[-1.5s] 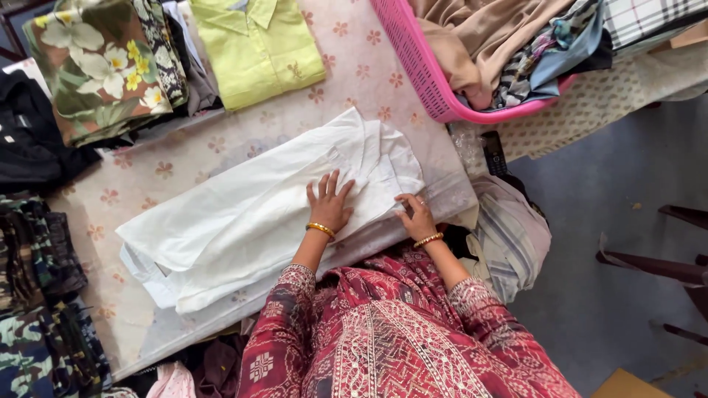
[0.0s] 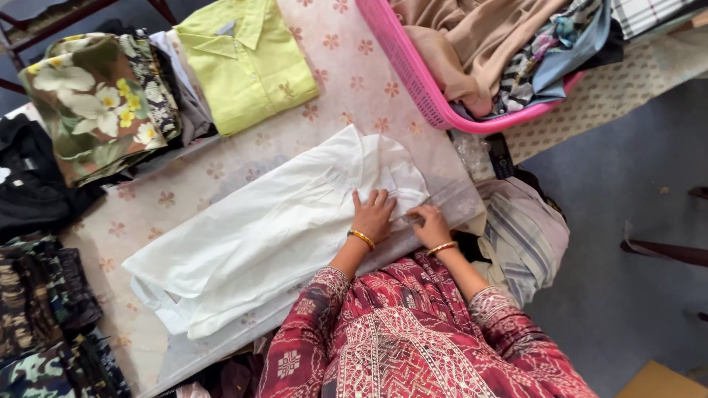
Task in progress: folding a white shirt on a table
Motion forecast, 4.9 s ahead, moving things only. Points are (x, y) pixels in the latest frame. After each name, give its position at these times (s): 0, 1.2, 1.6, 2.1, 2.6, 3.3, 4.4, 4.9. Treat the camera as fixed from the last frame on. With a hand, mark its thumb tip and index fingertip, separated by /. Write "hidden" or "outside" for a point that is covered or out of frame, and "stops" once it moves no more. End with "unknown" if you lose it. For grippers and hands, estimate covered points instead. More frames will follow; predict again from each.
white shirt: (277, 232) (279, 240) (281, 240) (274, 233) (268, 234) (265, 235) (287, 219) (282, 223)
left hand: (393, 223)/(395, 199) (419, 215)/(408, 183) (384, 195)/(381, 187) (342, 205)/(327, 193) (341, 206)/(324, 193) (342, 205)/(324, 191) (382, 194)/(384, 176) (373, 207)/(360, 175)
right hand: (413, 220)/(409, 213) (398, 233)/(394, 226) (411, 233)/(405, 227) (392, 180)/(399, 165) (373, 158)/(375, 145) (366, 148)/(367, 144) (405, 144)/(401, 136) (393, 161)/(387, 145)

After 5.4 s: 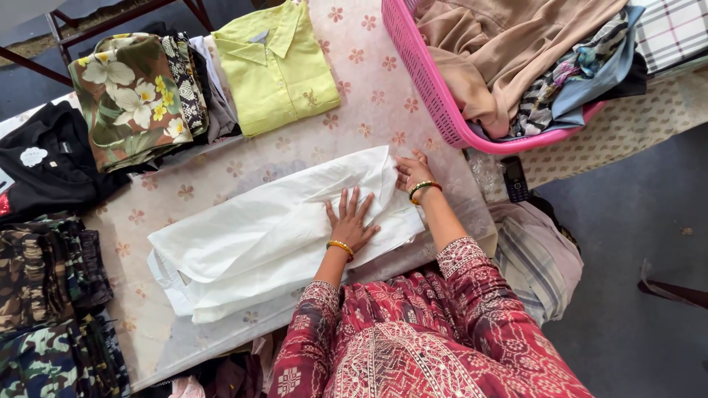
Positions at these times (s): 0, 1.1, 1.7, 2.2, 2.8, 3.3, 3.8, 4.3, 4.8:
white shirt: (285, 234) (296, 227) (282, 238) (282, 247) (280, 248) (290, 247) (285, 244) (284, 246) (275, 248)
left hand: (380, 227)/(371, 194) (271, 256)/(236, 233) (203, 276)/(199, 269) (207, 274)/(202, 267) (204, 254)/(198, 250) (253, 245)/(238, 224) (258, 257)/(245, 231) (261, 254)/(272, 234) (258, 261)/(272, 239)
right hand: (399, 158)/(413, 150) (343, 205)/(328, 181) (354, 218)/(353, 203) (366, 205)/(373, 192) (349, 180)/(352, 165) (332, 203)/(330, 178) (333, 208)/(328, 183) (343, 212)/(323, 206) (330, 237)/(306, 224)

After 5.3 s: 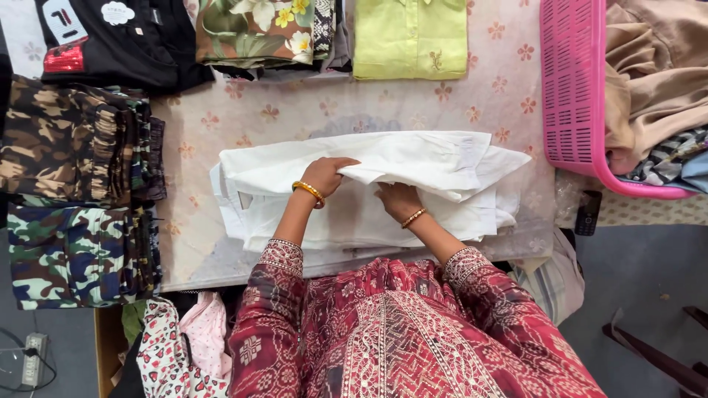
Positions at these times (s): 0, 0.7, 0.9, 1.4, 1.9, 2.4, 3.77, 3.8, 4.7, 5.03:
white shirt: (367, 188) (366, 181) (366, 182) (365, 183) (363, 185) (359, 192) (374, 183) (374, 184) (355, 183) (341, 182)
left hand: (337, 174)/(358, 162) (337, 179)/(362, 168) (337, 185)/(362, 175) (336, 200)/(363, 184) (332, 204)/(363, 191) (419, 211)/(428, 189) (475, 184)/(484, 173) (473, 184)/(484, 172) (466, 188)/(471, 173) (433, 174)/(427, 177)
right hand: (377, 195)/(377, 179) (373, 181)/(373, 173) (385, 181)/(385, 169) (476, 188)/(493, 168) (472, 200)/(458, 189) (466, 213)/(459, 195) (450, 202)/(458, 182) (453, 204)/(460, 185) (468, 190)/(485, 171) (440, 200)/(443, 179)

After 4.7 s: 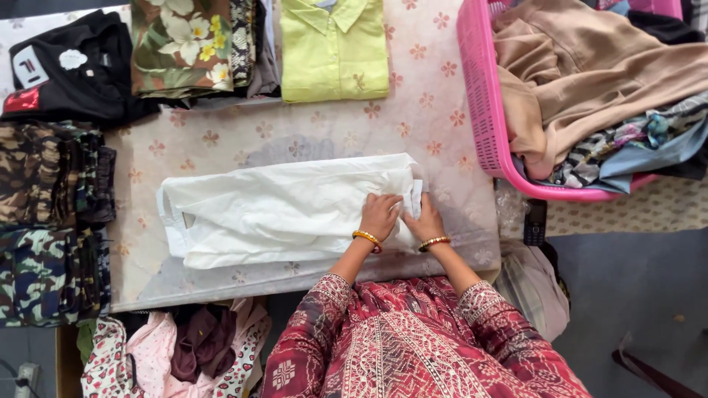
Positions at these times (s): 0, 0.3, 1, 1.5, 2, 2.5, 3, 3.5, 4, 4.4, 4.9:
white shirt: (290, 210) (274, 209) (267, 213) (275, 209) (272, 210) (258, 216) (252, 217) (248, 226) (235, 239) (233, 241) (246, 231)
left hand: (397, 211)/(402, 197) (366, 200)/(365, 204) (343, 202)/(346, 200) (351, 204)/(347, 196) (347, 206)/(339, 198) (331, 221)/(302, 203) (298, 232)/(280, 228) (254, 241)/(252, 244) (214, 266)/(201, 267) (210, 269)/(191, 265) (223, 249)/(197, 251)
right hand: (401, 213)/(417, 195) (363, 221)/(364, 200) (357, 196)/(357, 190) (353, 201)/(344, 196) (346, 196)/(328, 192) (319, 198)/(314, 192) (271, 198)/(267, 188) (226, 204)/(221, 195) (191, 216)/(183, 212) (187, 218)/(175, 211) (203, 206)/(197, 190)

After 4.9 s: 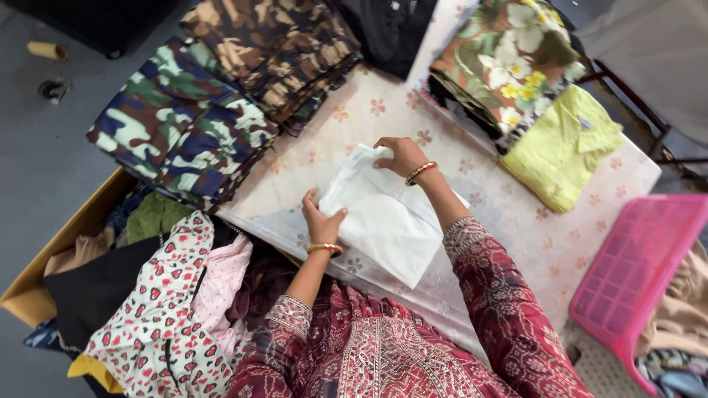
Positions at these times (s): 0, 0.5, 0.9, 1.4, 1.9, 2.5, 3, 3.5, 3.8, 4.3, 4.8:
white shirt: (391, 216) (498, 223) (483, 253) (466, 238) (462, 233) (451, 236) (452, 239) stops
left hand: (345, 209)/(315, 191) (460, 195)/(469, 186) (423, 277)/(438, 282) (428, 245)/(425, 227) (421, 252)/(412, 241) (411, 240)/(404, 240) (421, 263)/(404, 256) (428, 251)/(409, 247) (428, 235)/(414, 238) (434, 199)/(435, 203) (399, 271)/(429, 269)
right hand: (376, 167)/(377, 149) (548, 235)/(561, 225) (495, 322)/(486, 310) (478, 281)/(491, 274) (477, 280)/(479, 276) (478, 282)/(471, 274) (464, 285)/(458, 283) (472, 279)/(466, 281) (479, 269)/(471, 269) (511, 259)/(498, 249) (474, 318)/(465, 299)

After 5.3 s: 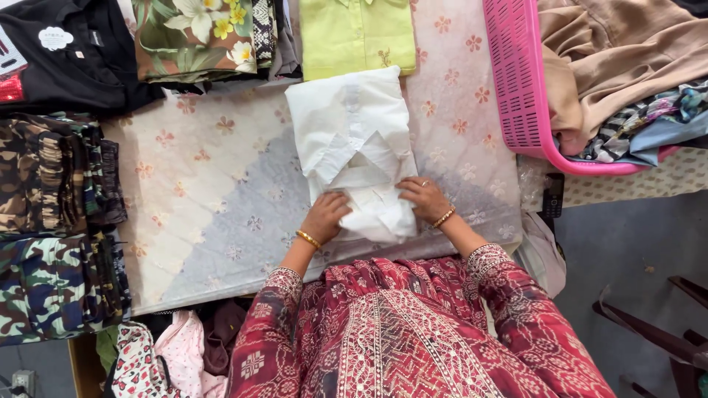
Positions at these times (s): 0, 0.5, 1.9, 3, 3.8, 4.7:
white shirt: (355, 153) (350, 143) stops
left hand: (337, 220)/(353, 210) (317, 193)/(314, 192) (369, 203)/(381, 185) (352, 192)/(356, 175) (375, 216)/(382, 188) (375, 216)/(381, 187)
right hand: (408, 201)/(399, 195) (403, 169)/(409, 168) (412, 178)/(428, 165) (371, 175)/(374, 168) (384, 143)/(393, 139) (366, 133)/(367, 131)

